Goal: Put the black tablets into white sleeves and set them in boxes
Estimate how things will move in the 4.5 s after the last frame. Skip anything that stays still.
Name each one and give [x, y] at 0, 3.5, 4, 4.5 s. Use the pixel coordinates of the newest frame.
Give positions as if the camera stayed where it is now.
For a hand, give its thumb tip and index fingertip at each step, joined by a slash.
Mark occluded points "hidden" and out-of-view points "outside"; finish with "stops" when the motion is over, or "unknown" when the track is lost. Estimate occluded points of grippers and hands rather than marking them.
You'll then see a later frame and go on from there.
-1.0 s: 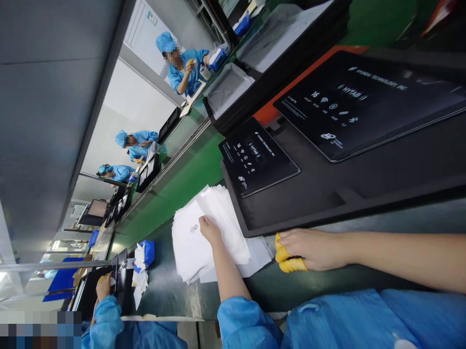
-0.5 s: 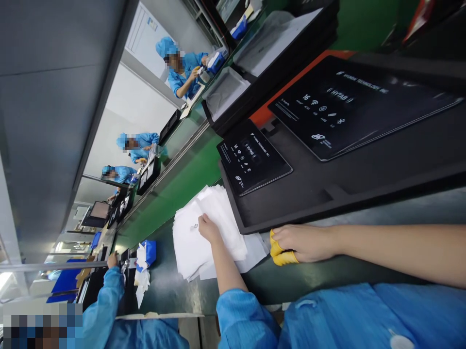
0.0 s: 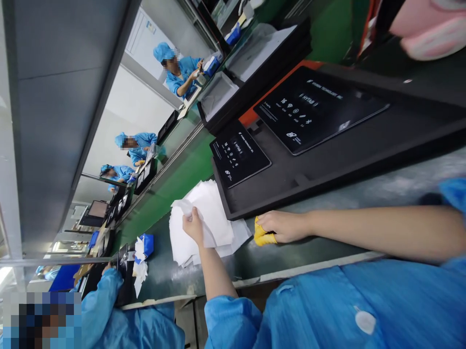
black tablet: [315, 110] [391, 152] [319, 191] [304, 208]
right hand: [259, 243]/[260, 246] outside [392, 192]/[403, 175] [361, 212]/[367, 209]

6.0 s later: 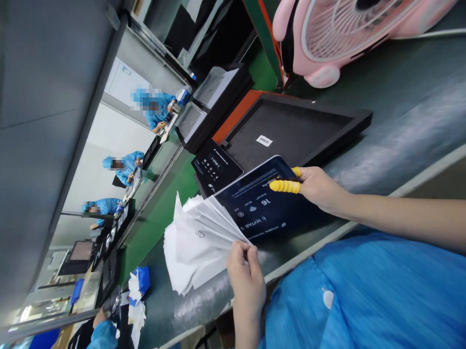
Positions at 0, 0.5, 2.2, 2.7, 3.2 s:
black tablet: [255, 207] [246, 205] hidden [278, 186] [274, 140]
white sleeve: [204, 236] [196, 219] hidden [270, 185] [269, 138]
left hand: [248, 245]/[253, 256] [243, 225]/[239, 238] unknown
right hand: [272, 193]/[275, 189] [261, 188]/[261, 190] unknown

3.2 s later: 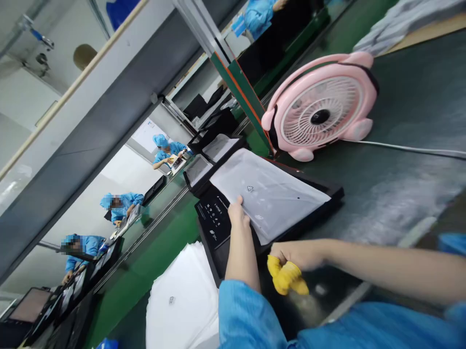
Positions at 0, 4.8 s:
black tablet: [216, 215] [228, 244]
white sleeve: [182, 301] [170, 263]
left hand: [241, 197]/[241, 196] [198, 230]/[201, 239]
right hand: [281, 296]/[287, 297] [239, 235]/[243, 229]

